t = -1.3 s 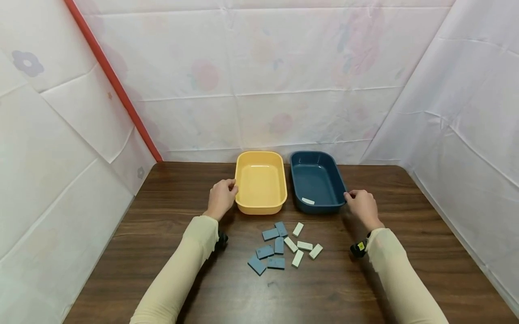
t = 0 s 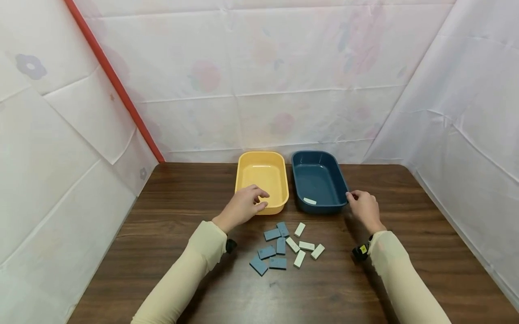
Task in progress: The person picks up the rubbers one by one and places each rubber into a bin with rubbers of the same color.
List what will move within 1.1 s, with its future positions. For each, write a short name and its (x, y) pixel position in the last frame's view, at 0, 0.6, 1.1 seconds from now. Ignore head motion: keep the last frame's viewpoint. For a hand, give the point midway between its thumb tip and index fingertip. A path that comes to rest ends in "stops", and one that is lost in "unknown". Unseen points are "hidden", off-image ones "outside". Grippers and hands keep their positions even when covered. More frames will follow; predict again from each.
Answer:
left hand: (261, 202) (272, 228) (272, 236)

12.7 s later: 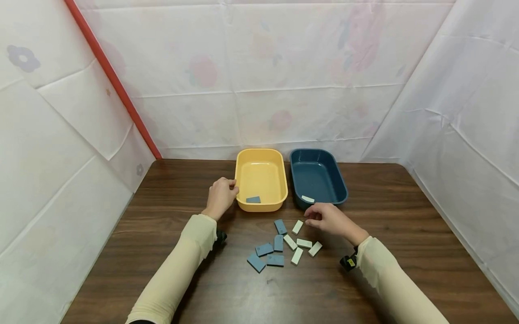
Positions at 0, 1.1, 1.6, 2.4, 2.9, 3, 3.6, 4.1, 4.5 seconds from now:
white rectangular rubber: (304, 243) (302, 242) (302, 242) (303, 238) (304, 227) (305, 225) (308, 207) (313, 194) (315, 191)
right hand: (299, 222) (294, 245) (292, 244) (293, 239) (295, 229) (295, 226) (299, 206) (304, 194) (308, 191)

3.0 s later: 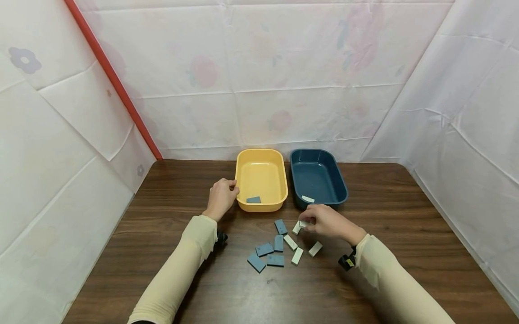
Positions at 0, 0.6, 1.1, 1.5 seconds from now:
white rectangular rubber: (305, 224) (308, 206) (313, 193) (315, 191)
right hand: (295, 226) (299, 206) (304, 194) (308, 191)

